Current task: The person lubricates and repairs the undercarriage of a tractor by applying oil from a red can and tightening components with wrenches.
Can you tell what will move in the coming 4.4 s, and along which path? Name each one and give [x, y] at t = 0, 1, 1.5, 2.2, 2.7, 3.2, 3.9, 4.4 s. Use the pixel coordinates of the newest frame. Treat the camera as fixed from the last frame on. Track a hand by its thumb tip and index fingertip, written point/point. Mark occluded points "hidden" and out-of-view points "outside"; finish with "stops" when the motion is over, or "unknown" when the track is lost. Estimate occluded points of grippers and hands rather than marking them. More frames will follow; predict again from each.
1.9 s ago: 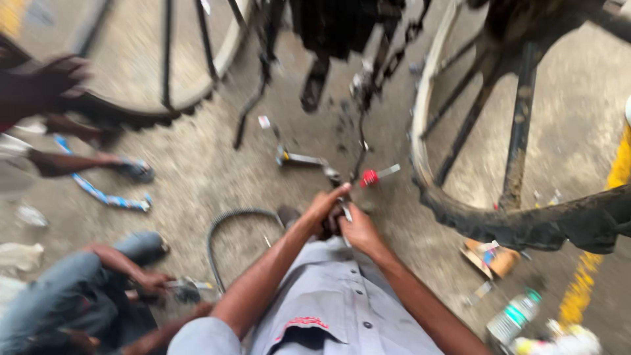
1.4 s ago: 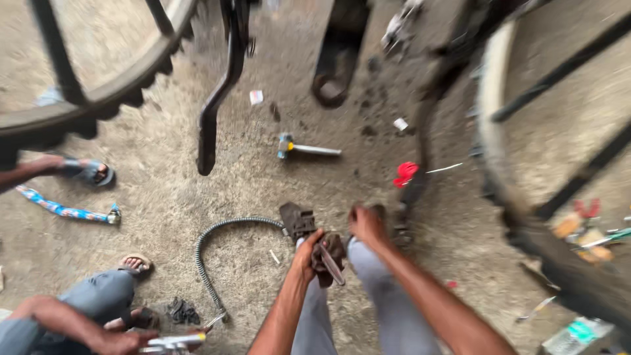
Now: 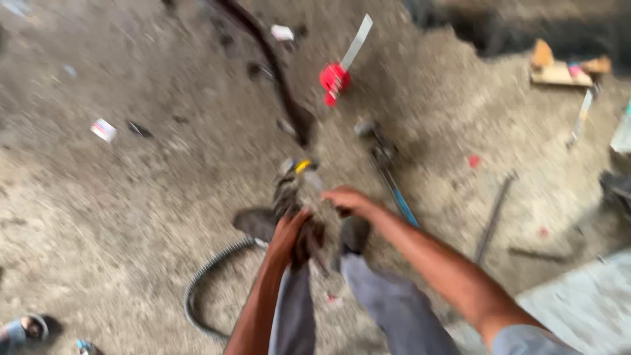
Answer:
red oil can: [334, 79] [341, 83] [307, 163] [231, 5] outside [55, 0] outside outside
silver pipe wrench: [297, 215] [426, 106] [426, 106] hidden hidden hidden hidden hidden
small hammer with yellow collar: [314, 181] [501, 167] hidden hidden hidden hidden hidden hidden
dirty brown rag: [309, 242] [292, 205] [276, 201] [93, 81] hidden hidden hidden hidden
left hand: [308, 214]/[311, 221] [286, 181]/[292, 195] [264, 184]/[265, 180] [45, 38]/[56, 25] outside outside outside outside
right hand: [323, 195]/[328, 202] [331, 87]/[341, 89] [291, 145]/[298, 158] outside unknown

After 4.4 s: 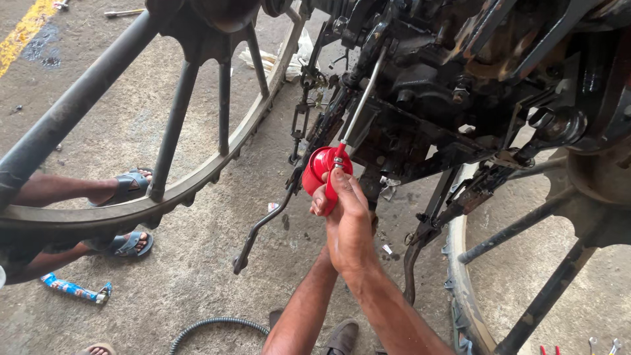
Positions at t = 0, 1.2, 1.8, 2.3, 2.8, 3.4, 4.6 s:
red oil can: [326, 172] [333, 172] [317, 213] [323, 203] [321, 202] [318, 200] [287, 257]
left hand: [326, 188]/[317, 194] [346, 201]/[337, 201] [324, 245]/[338, 235] [326, 230]/[338, 222] [327, 221]/[335, 213] [322, 211]/[330, 205] [368, 228]/[364, 223]
right hand: [340, 173]/[326, 176] [345, 175]/[332, 181] [331, 213]/[319, 220] [334, 204]/[324, 208] [334, 204]/[322, 208] [332, 201]/[319, 205] [306, 240]/[297, 250]

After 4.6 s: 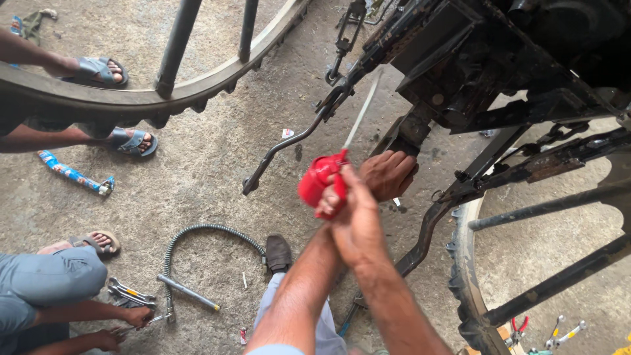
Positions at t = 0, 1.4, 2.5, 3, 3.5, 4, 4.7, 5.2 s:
red oil can: [322, 182] [289, 199] [291, 199] [276, 190] [277, 145] [282, 130] [288, 127] [302, 112]
left hand: [402, 178]/[399, 172] [417, 170]/[413, 164] [418, 171]/[414, 164] [418, 171]/[414, 165] [418, 172]/[414, 166] [418, 174]/[414, 166] [415, 176]/[411, 169] [333, 189]/[333, 179]
right hand: [348, 169]/[333, 178] [314, 171]/[300, 181] [310, 171]/[300, 181] [303, 157]/[291, 168] [308, 115]/[293, 125] [309, 103]/[294, 112] [317, 102]/[301, 110] [327, 90]/[314, 95]

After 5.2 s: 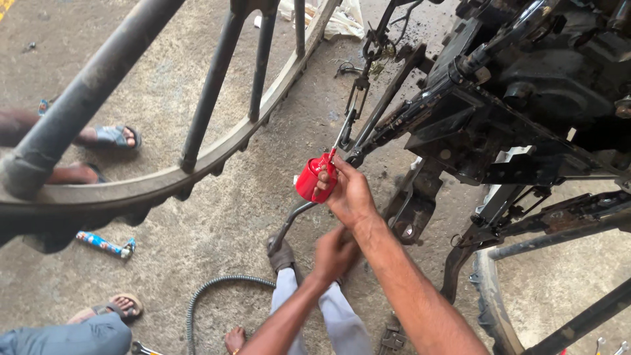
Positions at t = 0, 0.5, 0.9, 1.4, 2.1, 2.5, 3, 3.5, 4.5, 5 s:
red oil can: [317, 179] [321, 174] [324, 183] [371, 290] [457, 285] [460, 283] [460, 280] [458, 271] [466, 249] [467, 249]
dirty brown rag: hidden [271, 237] [284, 233] [314, 255] hidden hidden hidden hidden hidden hidden
left hand: [353, 241]/[352, 231] [270, 218]/[272, 214] [286, 215]/[288, 211] [321, 237]/[322, 232] [450, 238]/[446, 236] [425, 216]/[420, 209] stops
right hand: [338, 157]/[325, 162] [342, 150]/[328, 157] [345, 163]/[328, 174] [399, 300]/[379, 297] [481, 274]/[461, 269] [484, 272]/[460, 271] [484, 268]/[460, 270] [485, 260]/[464, 255] [499, 237]/[478, 231] [500, 239]/[478, 232]

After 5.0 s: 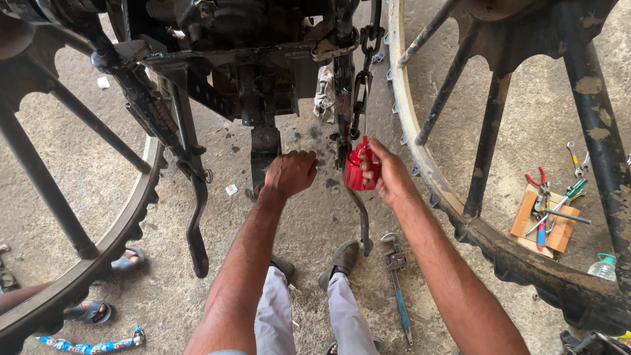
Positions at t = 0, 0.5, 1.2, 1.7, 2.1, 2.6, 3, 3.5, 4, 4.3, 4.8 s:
red oil can: [361, 168] [364, 165] [374, 124] [378, 121] [380, 121] [378, 127] [373, 127] [368, 120] [367, 121] [380, 139] [379, 268]
right hand: [374, 143]/[365, 146] [377, 141]/[374, 140] [371, 92]/[365, 111] [373, 89]/[367, 109] [378, 93]/[368, 110] [376, 100]/[364, 114] [372, 96]/[362, 113] [360, 89]/[357, 110] [358, 88]/[350, 108] [394, 110]/[375, 122] [399, 264]/[384, 275]

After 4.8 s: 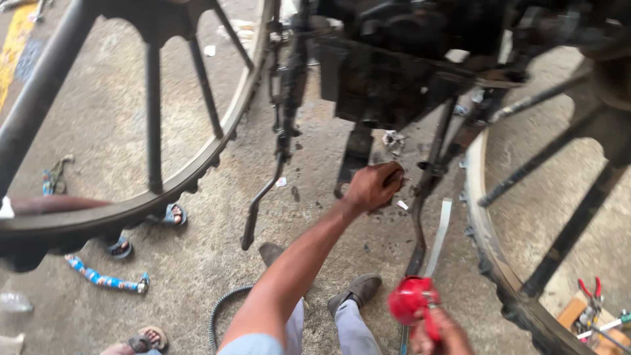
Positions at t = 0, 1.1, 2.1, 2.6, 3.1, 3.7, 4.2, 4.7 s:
red oil can: [414, 301] [247, 95] [240, 97] [231, 102] [268, 211] [309, 141] [315, 115] [312, 115]
dirty brown rag: [392, 179] [253, 201] [255, 204] [255, 205] [249, 205] [247, 201] [251, 199] [252, 200]
left hand: [395, 180]/[395, 174] [254, 194]/[253, 192] [255, 198]/[254, 194] stops
right hand: [437, 305]/[416, 309] [269, 65]/[257, 77] [260, 69]/[251, 80] [252, 70]/[239, 83] [294, 222]/[279, 222] [328, 130]/[317, 139] [332, 99]/[323, 107] [329, 97]/[318, 103]

